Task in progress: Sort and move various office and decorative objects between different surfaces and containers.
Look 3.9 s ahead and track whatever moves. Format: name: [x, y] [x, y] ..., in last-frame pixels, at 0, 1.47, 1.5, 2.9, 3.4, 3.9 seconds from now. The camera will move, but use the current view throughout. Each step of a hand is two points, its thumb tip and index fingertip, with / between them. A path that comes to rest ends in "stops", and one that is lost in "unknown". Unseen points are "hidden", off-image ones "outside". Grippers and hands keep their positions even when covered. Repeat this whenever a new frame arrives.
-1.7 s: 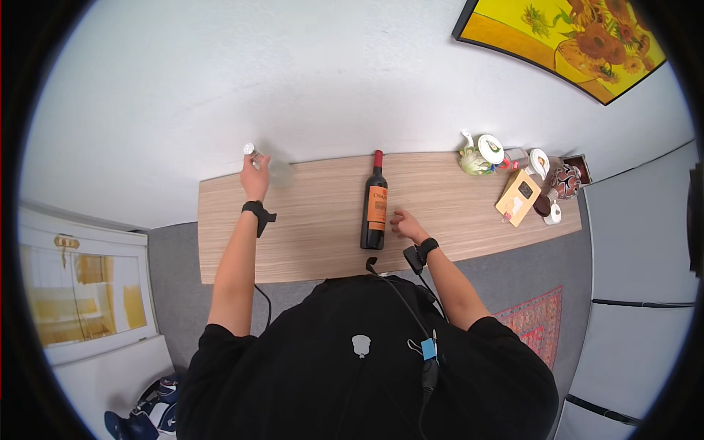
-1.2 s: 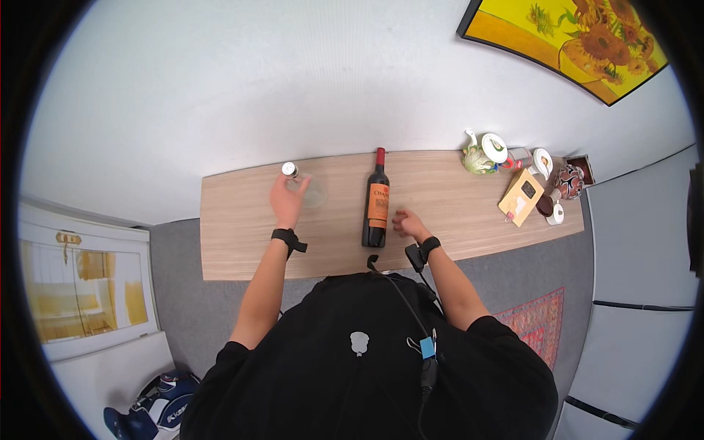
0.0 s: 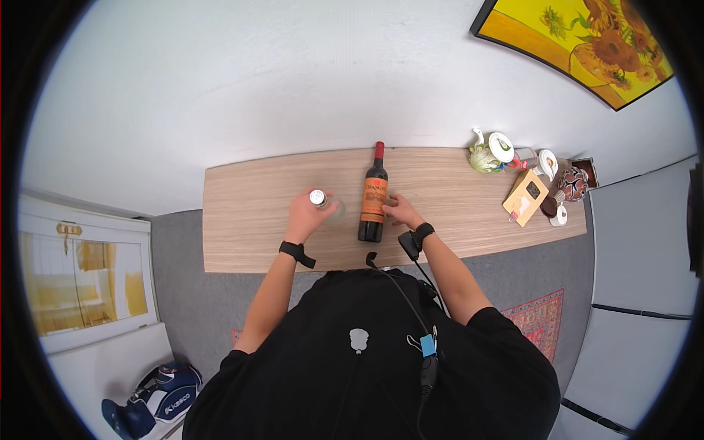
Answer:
clear glass bottle with silver cap: [326, 205] [333, 247] [333, 247] [340, 238] [339, 220] [340, 220]
wine bottle with orange label: [374, 198] [369, 199] [369, 199] [360, 190] [350, 177] [350, 177]
left hand: [336, 204]/[329, 199] [339, 255]/[336, 236] [339, 255]/[336, 236] [349, 247]/[344, 231] [352, 224]/[341, 209] [348, 236]/[329, 206]
right hand: [382, 206]/[391, 195] [369, 210]/[375, 205] [369, 210]/[375, 205] [362, 199]/[384, 187] [378, 222]/[390, 198] [381, 229]/[383, 206]

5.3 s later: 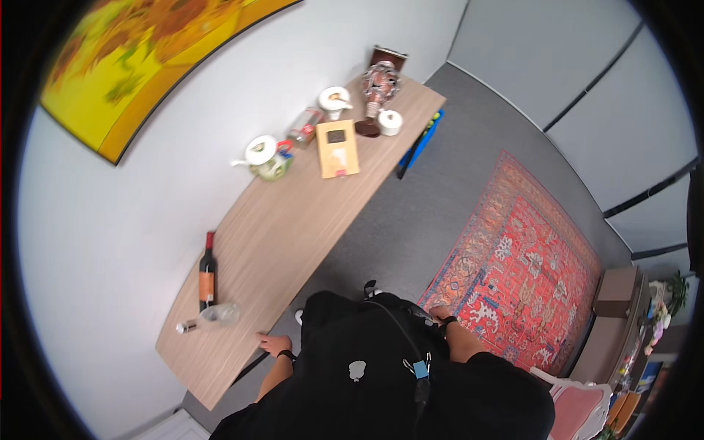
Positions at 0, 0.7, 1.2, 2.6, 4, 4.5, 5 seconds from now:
white sneaker with blue sole: hidden [430, 101] [430, 101] [430, 101] [436, 111] [453, 123] [455, 116]
left hand: [280, 338]/[261, 332] [354, 254]/[351, 258] [442, 165]/[441, 166] [460, 102]/[455, 106] [449, 118]/[448, 124] [467, 137]/[459, 139] [447, 124]/[445, 121]
right hand: [432, 312]/[434, 311] [458, 240]/[456, 243] [476, 309]/[474, 308] [485, 92]/[482, 96] [441, 112]/[437, 109] [444, 111]/[440, 109] [438, 86]/[435, 89]

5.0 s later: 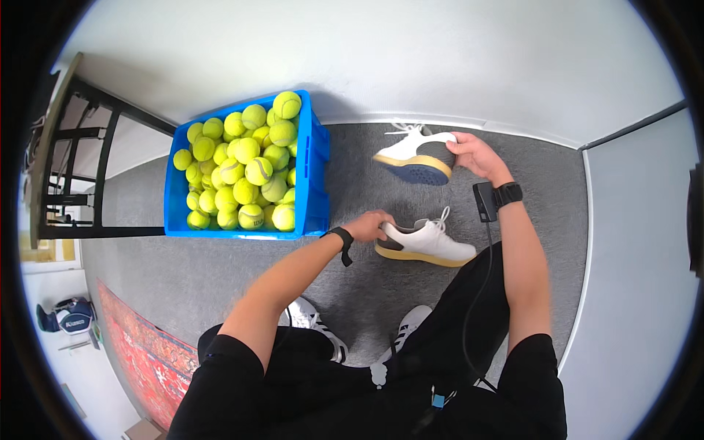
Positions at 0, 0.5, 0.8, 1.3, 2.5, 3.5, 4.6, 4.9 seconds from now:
white sneaker with blue sole: [425, 243] [408, 206] stops
white sneaker with blue sole: [418, 156] [423, 157] [432, 163] stops
pair of yellow tennis balls: hidden hidden hidden [253, 152] [393, 123] hidden [335, 159] [335, 159]
pair of yellow tennis balls: hidden hidden hidden hidden [233, 165] [393, 124] [408, 135] hidden
left hand: [385, 237]/[392, 226] [369, 210]/[359, 203] [374, 151]/[373, 147] [278, 155]/[258, 136] [256, 171]/[227, 155] [398, 257]/[411, 231] [292, 143]/[274, 119] [298, 176]/[276, 140]
right hand: [445, 142]/[436, 142] [465, 134]/[461, 140] [448, 125]/[446, 118] [364, 164]/[356, 157] [413, 115]/[397, 120] [404, 112]/[385, 120] [420, 126]/[416, 127] [400, 129]/[391, 129]

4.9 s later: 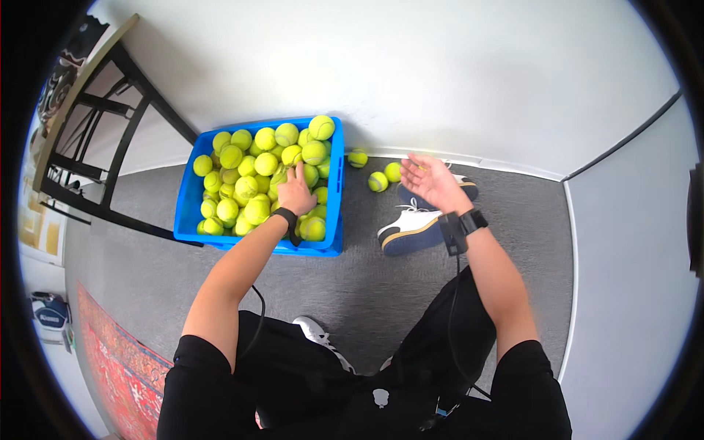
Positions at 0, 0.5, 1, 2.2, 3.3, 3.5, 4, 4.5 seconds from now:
pair of yellow tennis balls: [297, 183] [298, 178] [382, 186] hidden hidden hidden hidden hidden
pair of yellow tennis balls: hidden hidden hidden [264, 189] [379, 166] [385, 188] hidden hidden
pair of yellow tennis balls: hidden hidden hidden [287, 183] [416, 148] [405, 166] [395, 169] [395, 169]
left hand: [316, 199]/[300, 162] [310, 189]/[296, 163] [378, 185]/[356, 170] [288, 218]/[279, 186] [377, 205]/[384, 186] [387, 183]/[389, 167] [277, 166]/[272, 148] [304, 156]/[298, 145]
right hand: [419, 159]/[410, 159] [371, 188]/[364, 188] [392, 170]/[376, 172] [304, 199]/[280, 181] [426, 145]/[419, 143] [414, 157]/[409, 159] [315, 167]/[314, 163] [305, 233]/[309, 221]

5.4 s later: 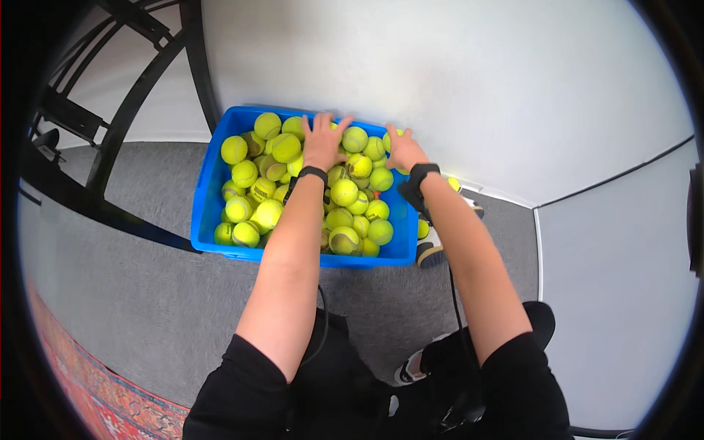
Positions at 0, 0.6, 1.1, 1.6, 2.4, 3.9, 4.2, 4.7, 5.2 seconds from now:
pair of yellow tennis balls: [395, 142] [404, 154] [444, 181] [423, 171] hidden hidden hidden hidden hidden
pair of yellow tennis balls: [326, 132] [331, 155] [334, 158] [389, 160] [427, 196] hidden hidden hidden hidden
pair of yellow tennis balls: hidden hidden hidden hidden hidden [437, 161] [435, 179] hidden hidden
pair of yellow tennis balls: hidden hidden hidden hidden hidden [353, 169] [355, 174] [465, 145] [446, 157]
left hand: [345, 154]/[352, 121] [341, 172]/[345, 141] [342, 176]/[342, 147] [403, 169]/[378, 142] [435, 220]/[425, 196] [342, 202]/[358, 170] [351, 201]/[354, 164] [459, 171]/[450, 112] [348, 201]/[345, 159]
right hand: [392, 166]/[390, 129] [397, 147]/[398, 132] [440, 161]/[434, 164] [435, 156]/[420, 162] [442, 161]/[430, 165] [429, 166]/[442, 152] [440, 172]/[448, 166] [451, 131]/[432, 119] [439, 148]/[440, 143]

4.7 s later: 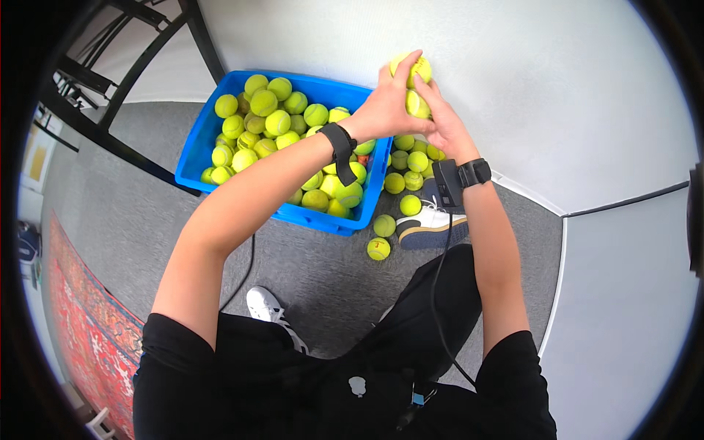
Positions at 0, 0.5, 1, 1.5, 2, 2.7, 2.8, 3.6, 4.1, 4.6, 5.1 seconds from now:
pair of yellow tennis balls: [414, 86] [438, 121] [435, 152] [444, 159] [455, 167] [455, 167] hidden hidden hidden hidden hidden
pair of yellow tennis balls: hidden hidden [276, 166] [281, 169] [287, 169] [382, 121] [397, 117] [421, 148] [412, 143] [412, 143] hidden
pair of yellow tennis balls: hidden hidden hidden hidden hidden hidden hidden [265, 107] [263, 127] [366, 114] [434, 114]
left hand: [431, 128]/[418, 60] [318, 156]/[322, 116] [288, 187]/[293, 153] [282, 193]/[293, 161] [278, 196]/[300, 163] [384, 147]/[384, 82] [378, 142]/[380, 79] [274, 122]/[271, 101] [272, 146]/[275, 121] [377, 104]/[361, 97] [326, 112]/[318, 97]
right hand: [420, 81]/[409, 74] [435, 114]/[443, 112] [435, 128]/[437, 129] [414, 114]/[407, 109] [369, 128]/[360, 125] [374, 108]/[376, 98] [396, 104]/[395, 98] [436, 141]/[435, 146] [414, 126]/[415, 122] [373, 94]/[365, 96] [428, 97]/[437, 93]

